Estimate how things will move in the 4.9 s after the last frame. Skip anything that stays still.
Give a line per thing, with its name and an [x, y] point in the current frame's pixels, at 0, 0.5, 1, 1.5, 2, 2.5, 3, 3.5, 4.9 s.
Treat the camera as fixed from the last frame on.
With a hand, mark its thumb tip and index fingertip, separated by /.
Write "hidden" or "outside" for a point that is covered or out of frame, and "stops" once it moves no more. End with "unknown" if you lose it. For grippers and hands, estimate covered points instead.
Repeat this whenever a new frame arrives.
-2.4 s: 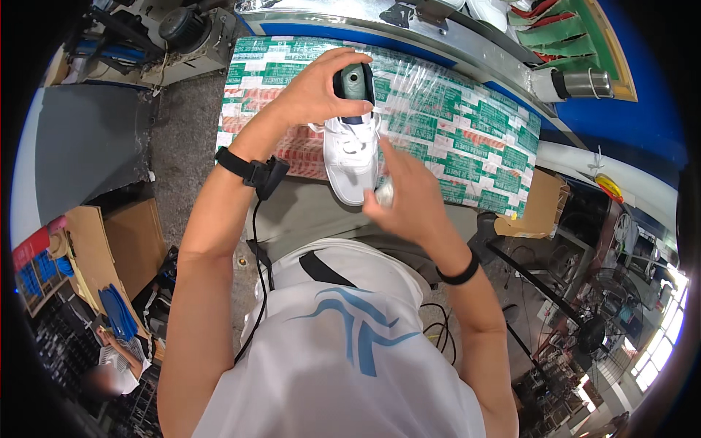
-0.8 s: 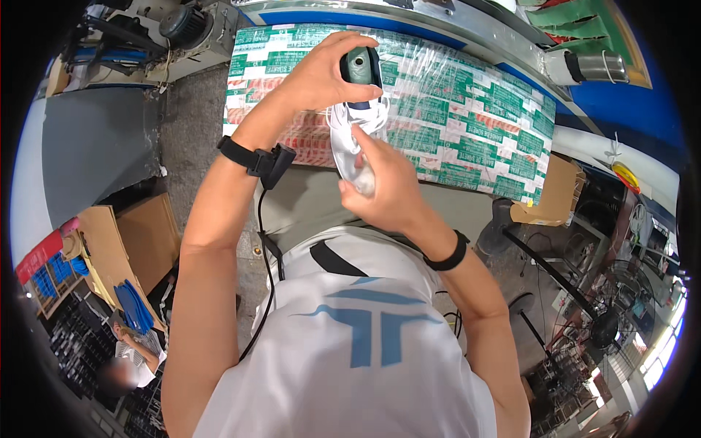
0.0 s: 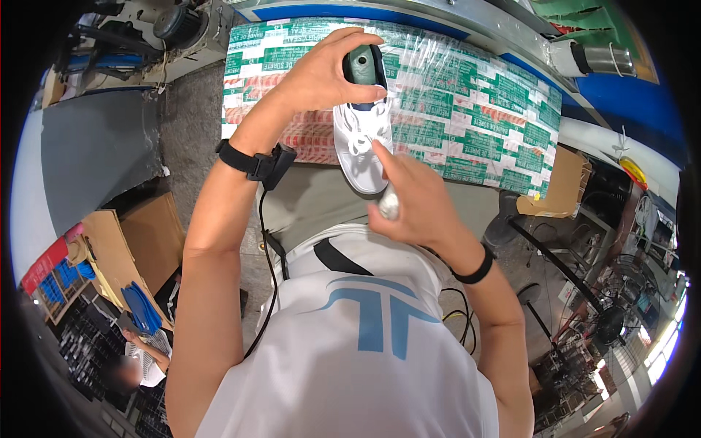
white sneaker on green last: [363, 123] [361, 121] [355, 118] [299, 99] outside outside outside outside hidden
white sneaker on green last: hidden hidden hidden outside outside outside outside [366, 97] [362, 107]
lace hook tool with white wrapped handle: [389, 199] [388, 203] [399, 191] [376, 147] [411, 135] [419, 140] [421, 134] [425, 122] [337, 197]
left hand: [379, 94]/[381, 43] [378, 96]/[385, 44] [352, 95]/[357, 30] [294, 89]/[276, 73] outside outside outside [358, 115]/[334, 88] [361, 78]/[380, 28]
right hand: [372, 207]/[377, 140] [370, 211]/[380, 143] [369, 206]/[392, 140] [363, 152]/[372, 106] [400, 134]/[409, 111] [408, 140]/[413, 117] [409, 132]/[417, 112] [413, 122]/[431, 84] [319, 213]/[322, 149]

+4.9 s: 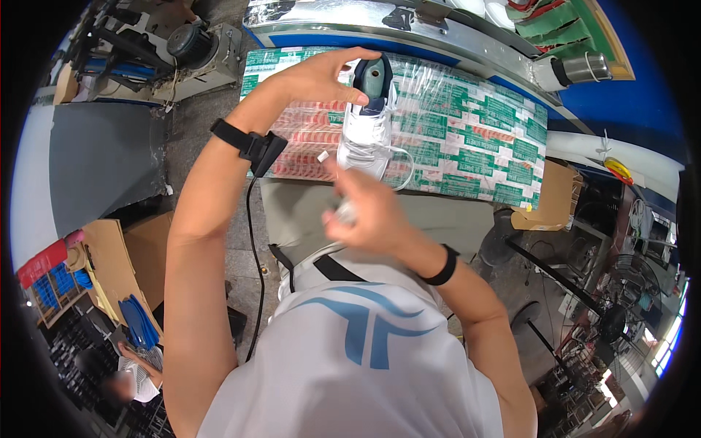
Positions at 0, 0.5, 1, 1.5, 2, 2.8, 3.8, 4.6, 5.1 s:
white sneaker on green last: [368, 126] [365, 131] [369, 132] [366, 132] [367, 132] [366, 132] [318, 23] outside outside
lace hook tool with white wrapped handle: [345, 208] [402, 201] [395, 172] [382, 211] [360, 205] [380, 197] [422, 154] [418, 157] [420, 160]
left hand: [365, 103]/[381, 58] [376, 102]/[385, 66] [384, 104]/[392, 66] [386, 105]/[389, 66] [386, 103]/[390, 67] [384, 105]/[391, 66] [318, 20]/outside outside outside
right hand: [328, 223]/[332, 165] [390, 205]/[404, 148] [375, 175]/[395, 126] [361, 210]/[384, 149] [344, 209]/[360, 148] [363, 204]/[379, 145] [412, 148]/[425, 123] [407, 155]/[415, 134] [408, 159]/[416, 137]

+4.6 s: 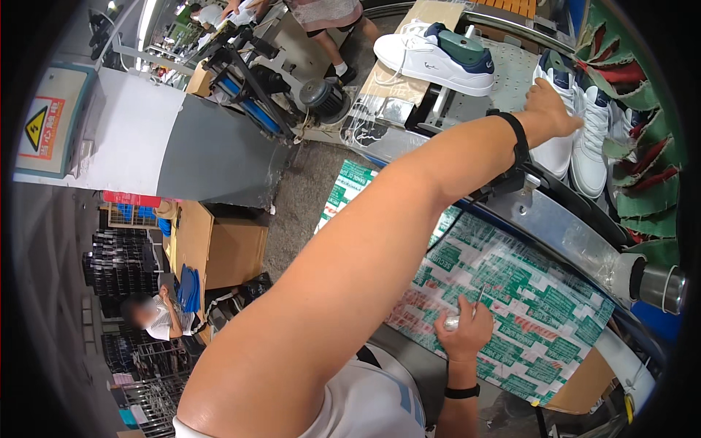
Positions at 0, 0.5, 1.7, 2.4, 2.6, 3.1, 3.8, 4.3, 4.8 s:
white sneaker on green last: [554, 115] [540, 110] [392, 297] [371, 302] [372, 307] [375, 310] stops
lace hook tool with white wrapped handle: [455, 320] [456, 323] [467, 318] [372, 312] [327, 342] [388, 358] [388, 356] [393, 343] [373, 356]
left hand: [579, 130]/[538, 87] [561, 128]/[531, 82] [400, 286]/[395, 254] [408, 275]/[431, 236] [406, 271]/[433, 233] [409, 288]/[443, 246] [410, 285]/[440, 246] [415, 290]/[448, 246] [414, 290]/[444, 247]
right hand: [447, 313]/[463, 298] [447, 316]/[464, 301] [452, 312]/[483, 293] [356, 311]/[391, 282] [315, 342]/[323, 308] [382, 352]/[410, 321] [375, 351]/[409, 320] [376, 338]/[412, 305] [364, 347]/[396, 320]

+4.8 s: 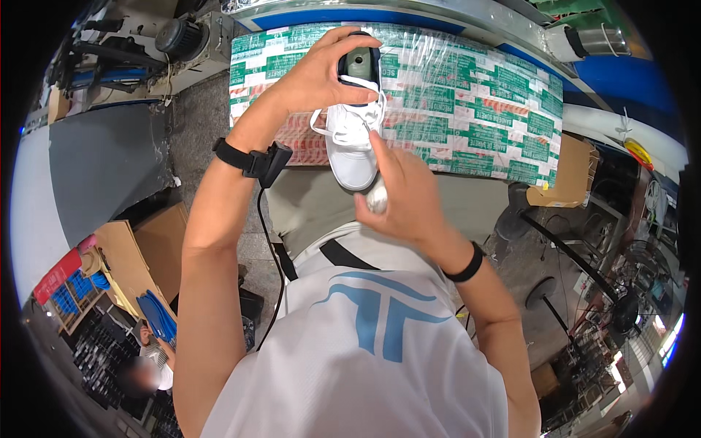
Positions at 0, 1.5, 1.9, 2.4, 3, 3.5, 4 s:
white sneaker on green last: [355, 118] [359, 121] [359, 120] [359, 122] [360, 120] [355, 120] [301, 113]
lace hook tool with white wrapped handle: [377, 195] [363, 190] [385, 188] [381, 199] [379, 185] [404, 179] [365, 160]
left hand: [373, 101]/[380, 47] [372, 102]/[381, 51] [373, 103]/[382, 51] [372, 104]/[380, 52] [374, 102]/[381, 50] [358, 105]/[365, 44] [290, 89]/[286, 86]
right hand: [358, 198]/[377, 132] [352, 198]/[358, 133] [369, 189]/[383, 127] [365, 202]/[380, 139] [363, 186]/[381, 125] [374, 192]/[397, 129] [354, 170]/[350, 117]

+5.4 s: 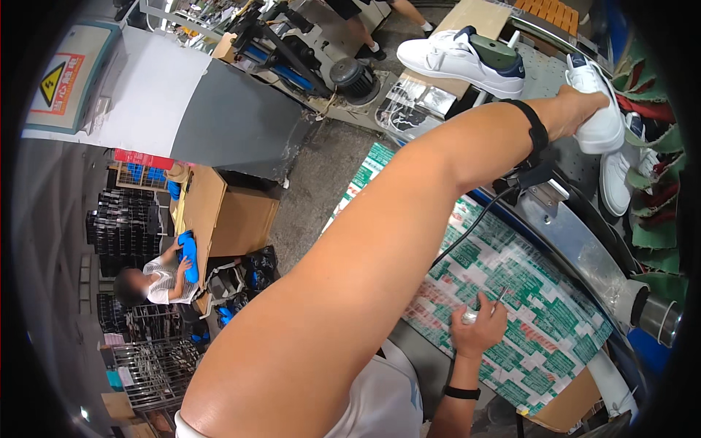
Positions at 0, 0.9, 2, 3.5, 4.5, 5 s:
white sneaker on green last: [595, 104] [434, 279] [426, 291] stops
lace hook tool with white wrapped handle: [472, 315] [479, 328] [415, 341] [389, 329] [399, 343] [386, 368]
left hand: [606, 106]/[591, 104] [411, 286]/[415, 273] [431, 278]/[474, 232] [446, 285]/[481, 247] [446, 283]/[482, 245] [443, 278]/[480, 242]
right hand: [466, 307]/[484, 294] [463, 328]/[497, 309] [391, 333]/[433, 307] [382, 324]/[415, 294] [392, 335]/[427, 310] [377, 357]/[415, 333]

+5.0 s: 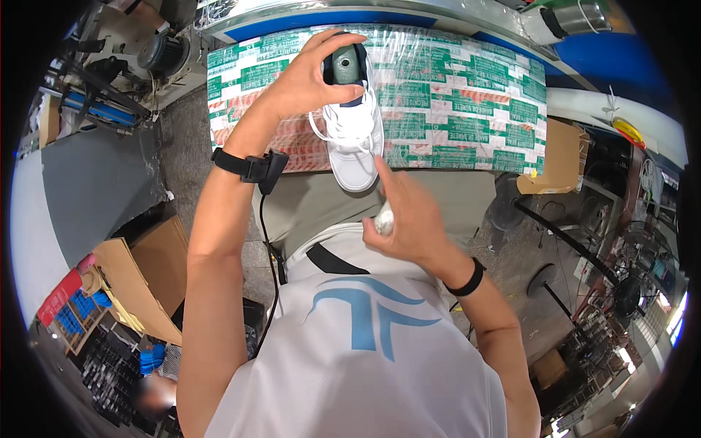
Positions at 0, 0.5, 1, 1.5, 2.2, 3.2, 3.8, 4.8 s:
white sneaker on green last: [352, 118] [348, 117] [295, 112] outside outside hidden hidden hidden
white sneaker on green last: hidden hidden outside outside outside [343, 118] [338, 114] [340, 124]
lace hook tool with white wrapped handle: [384, 217] [382, 185] [358, 159] [402, 125] [404, 127] [390, 160] [346, 162] [390, 206]
left hand: [356, 92]/[364, 40] [345, 95]/[347, 38] [290, 93]/[271, 82] outside outside [314, 101]/[305, 79] [342, 101]/[353, 57] [344, 105]/[345, 45]
right hand: [366, 218]/[377, 153] [364, 186]/[379, 125] [346, 160]/[352, 110] [390, 121]/[398, 96] [391, 125]/[398, 105] [371, 165]/[383, 109] [328, 171]/[330, 113] [377, 214]/[373, 147]

